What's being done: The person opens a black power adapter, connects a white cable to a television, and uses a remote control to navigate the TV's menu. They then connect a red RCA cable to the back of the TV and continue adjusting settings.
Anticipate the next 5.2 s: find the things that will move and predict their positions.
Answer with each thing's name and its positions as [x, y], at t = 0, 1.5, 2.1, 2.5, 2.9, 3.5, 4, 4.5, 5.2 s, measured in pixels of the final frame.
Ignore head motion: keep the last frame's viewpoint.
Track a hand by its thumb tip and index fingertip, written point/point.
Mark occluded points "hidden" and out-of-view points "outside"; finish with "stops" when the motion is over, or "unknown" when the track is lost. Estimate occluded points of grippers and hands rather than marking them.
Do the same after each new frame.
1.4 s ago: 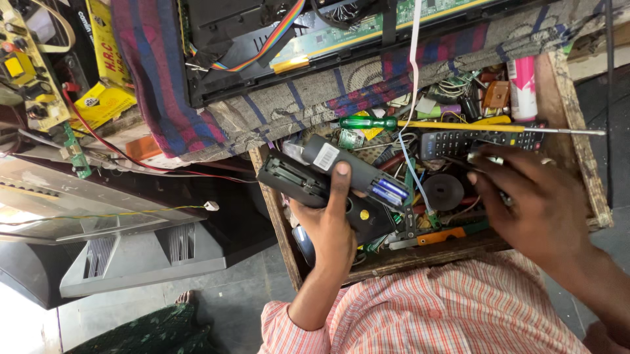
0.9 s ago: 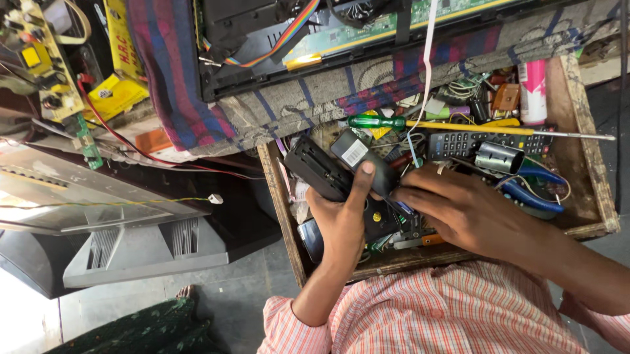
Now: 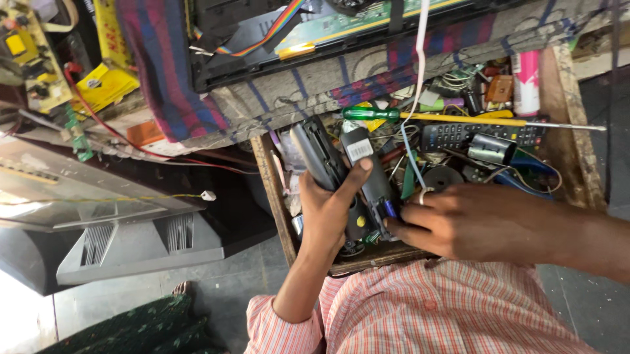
grey remote with barcode label: [371, 179] [374, 181] [376, 177] [375, 178] [372, 180] [371, 184] [380, 188] [349, 129] [335, 122]
black remote with yellow sticker: [332, 182] [335, 189] [339, 186] [336, 190] [336, 196] [335, 199] [339, 205] [290, 197] [347, 184]
black battery cover: [491, 149] [490, 147] [420, 211] [419, 200] [415, 195] [411, 201] [410, 202] hidden hidden
blue battery: [389, 208] hidden hidden hidden hidden hidden hidden hidden [400, 161]
left hand: [367, 164]/[359, 166] [362, 172]/[358, 172] [367, 168]/[364, 170] [367, 172]/[356, 169] [361, 179]/[351, 175] [359, 181]/[345, 180] [369, 183]/[364, 187] [243, 181]/[300, 164] [315, 159]/[366, 156]
right hand: [447, 229]/[402, 220] [497, 165]/[490, 150] [430, 209]/[445, 233] [436, 193]/[434, 182] [422, 211]/[423, 183] [422, 211]/[418, 185] [419, 211]/[425, 215] [382, 145]/[376, 122] [403, 164]/[392, 155]

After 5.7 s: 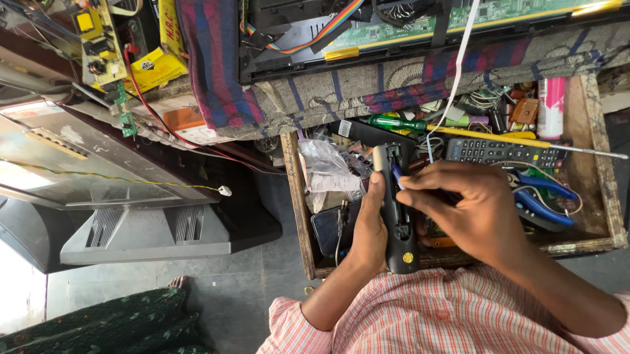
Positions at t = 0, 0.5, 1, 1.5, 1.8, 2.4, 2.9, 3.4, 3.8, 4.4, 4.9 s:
black remote with yellow sticker: [396, 208] [414, 217] [398, 205] [382, 200] [391, 201] [444, 212] [544, 266] [568, 198] [567, 224] [553, 232] [544, 237]
blue battery: [398, 174] [418, 174] [395, 165] [373, 162] [393, 166] hidden hidden hidden hidden hidden hidden
blue battery: hidden [452, 178] [416, 190] [386, 209] [394, 204] hidden hidden hidden hidden hidden hidden
wooden tool drawer: [453, 180] [453, 180] [453, 180] [453, 180] [453, 180] [453, 180] [454, 180] [454, 155] [448, 147] stops
black power plug with cord: hidden hidden hidden hidden hidden hidden [328, 271] [244, 202] [256, 225] [218, 244] [208, 168]
left hand: [372, 178]/[413, 191] [390, 186]/[430, 205] [371, 176]/[416, 191] [353, 177]/[396, 177] [366, 182]/[406, 172] [372, 196]/[345, 202] [341, 267]/[323, 257] [263, 204]/[260, 188] [261, 234]/[268, 235] [234, 259]/[250, 251] [215, 175]/[221, 189]
right hand: [407, 198]/[407, 181] [413, 194]/[415, 142] [411, 197]/[416, 181] [386, 227]/[387, 218] [394, 219]/[419, 138] [457, 207]/[428, 179] [542, 262]/[548, 239] [526, 198]/[565, 191] [546, 219]/[558, 205] [564, 228]/[572, 203] [512, 230]/[516, 212]

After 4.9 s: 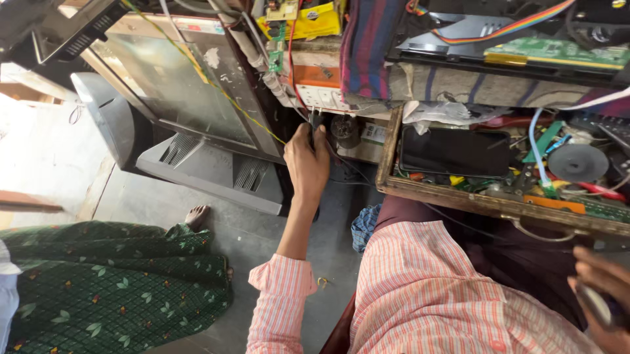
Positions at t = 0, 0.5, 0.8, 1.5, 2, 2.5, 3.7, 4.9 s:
black remote with yellow sticker: [600, 307] [572, 310] [566, 314] [576, 318] [553, 325] [554, 322] outside [574, 284]
white cable with sensor board: [549, 189] [549, 189] [549, 189] [549, 189] [574, 205] [571, 202] [516, 250] [476, 267]
left hand: [320, 127]/[316, 142] [309, 118]/[310, 134] [312, 115]/[309, 130] [325, 113]/[307, 126] [533, 188]/[577, 184] [519, 185]/[568, 189] [480, 216]/[498, 211] [496, 252]/[495, 236]
right hand: [565, 291]/[577, 272] [545, 301]/[551, 285] [541, 306]/[548, 289] [543, 306]/[558, 286] [524, 320]/[540, 295] [529, 319]/[541, 294] [628, 321]/[629, 298] [616, 313]/[605, 279]

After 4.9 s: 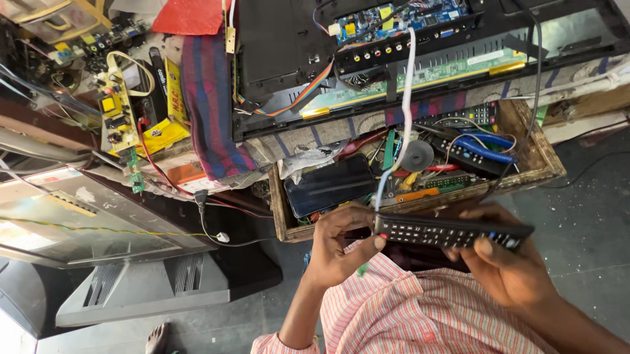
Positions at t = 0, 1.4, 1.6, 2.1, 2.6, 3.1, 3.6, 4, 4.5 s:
black remote with yellow sticker: [451, 233] [467, 261] [463, 260] [470, 276] [468, 271] [475, 274] [483, 283] [489, 294] [498, 287]
white cable with sensor board: [364, 265] [387, 216] [390, 216] [391, 212] [389, 209] [397, 217] [397, 216] [404, 206] [406, 219]
left hand: [380, 242]/[377, 227] [362, 208]/[358, 203] [362, 209]/[358, 203] [363, 206]/[359, 202] [362, 207]/[358, 205] [370, 215]/[380, 202] [385, 217]/[382, 209] [394, 211]/[391, 206] [395, 220]/[394, 211]
right hand: [481, 242]/[468, 218] [448, 249]/[436, 234] [442, 254]/[435, 245] [432, 258]/[437, 259] [431, 258]/[434, 249] [429, 256]/[428, 244] [442, 258]/[434, 242] [460, 249]/[443, 245] [461, 252]/[449, 238]

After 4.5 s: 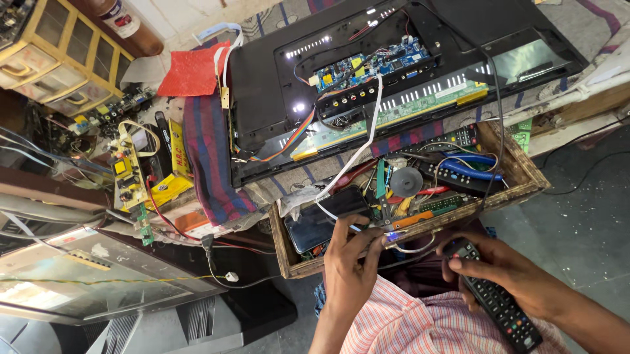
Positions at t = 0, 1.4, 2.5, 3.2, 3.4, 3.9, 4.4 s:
black remote with yellow sticker: [492, 295] [465, 270] [469, 261] [467, 273] [464, 266] [426, 234] [332, 315]
flat-screen television: [394, 79] [394, 79] [367, 65] [387, 49] [378, 32] outside outside
small beige board with white wire: [224, 97] [215, 101] [197, 96] stops
left hand: [381, 238]/[380, 230] [175, 72]/[174, 64] [365, 149]/[375, 120] [360, 135]/[369, 122] [349, 110]/[365, 86] [304, 27]/[312, 9] [322, 57]/[327, 40]
right hand: [452, 263]/[441, 251] [445, 270]/[431, 246] [445, 250]/[431, 217] [441, 258]/[424, 220] [438, 251]/[417, 211] [398, 225]/[376, 193] [321, 336]/[290, 293]

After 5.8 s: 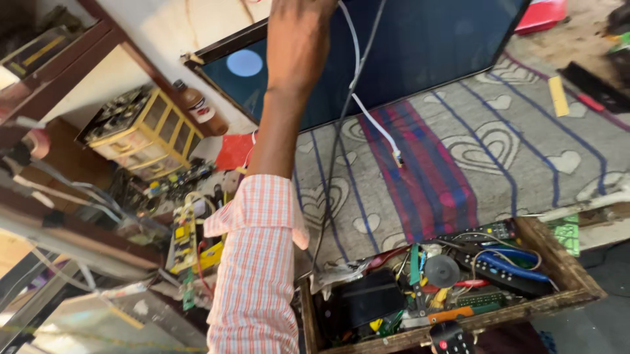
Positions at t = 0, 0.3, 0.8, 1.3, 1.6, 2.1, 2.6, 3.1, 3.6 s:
black remote with yellow sticker: [451, 341] [484, 284] [463, 259] [461, 249] [450, 251] [435, 252] [400, 278] hidden hidden
flat-screen television: [357, 55] [357, 49] [359, 36] [362, 40] [359, 55] [347, 67] [352, 51] [351, 47] [343, 37]
right hand: [440, 336]/[434, 312] [467, 286]/[463, 257] [449, 251]/[449, 229] [446, 241]/[447, 212] [447, 227]/[434, 214] [437, 216]/[415, 232] [413, 285]/[395, 256] [516, 41]/outside [520, 32]/[518, 12]

